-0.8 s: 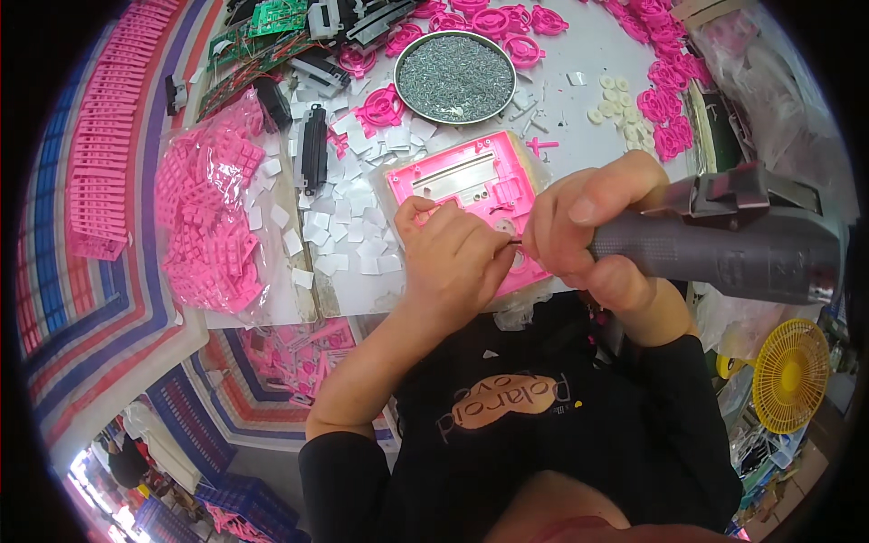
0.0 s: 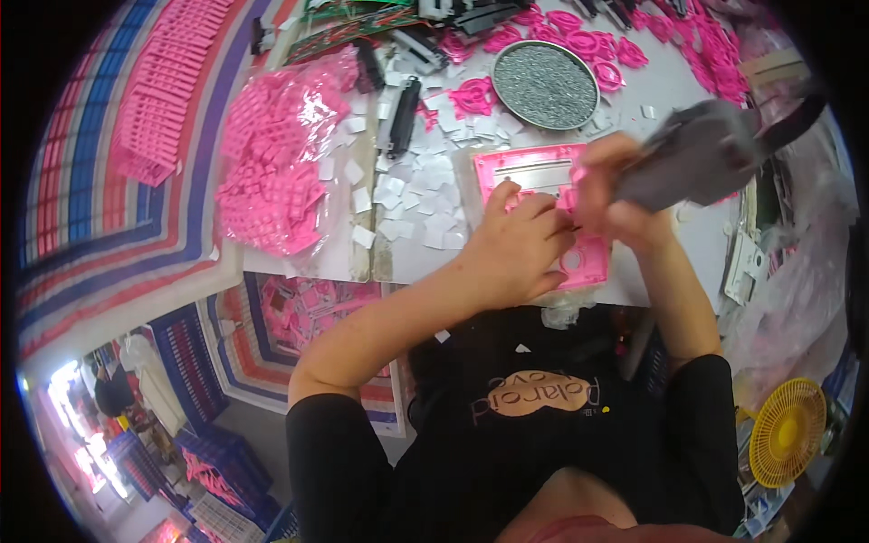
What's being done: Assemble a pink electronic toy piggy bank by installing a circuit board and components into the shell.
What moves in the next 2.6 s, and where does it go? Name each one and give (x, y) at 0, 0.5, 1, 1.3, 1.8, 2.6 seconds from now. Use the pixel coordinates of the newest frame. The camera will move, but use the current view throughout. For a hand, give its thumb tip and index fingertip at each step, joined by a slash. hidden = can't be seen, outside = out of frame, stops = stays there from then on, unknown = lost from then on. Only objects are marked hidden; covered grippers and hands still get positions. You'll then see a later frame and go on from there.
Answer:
gray electric screwdriver: (686, 160) (740, 95) (748, 92) (776, 108) (771, 111) hidden
pink button keypad: hidden hidden (343, 141) (348, 146) (357, 155) (466, 180)
left hand: (556, 261)/(559, 240) (331, 102)/(323, 83) (337, 140)/(334, 138) (386, 166)/(380, 151) (301, 51)/(277, 57) (319, 23)/(311, 29)
right hand: (614, 215)/(589, 160) (685, 88)/(672, 56) (699, 84)/(689, 52) (723, 92)/(723, 58) (739, 107)/(764, 86) (482, 188)/(484, 175)

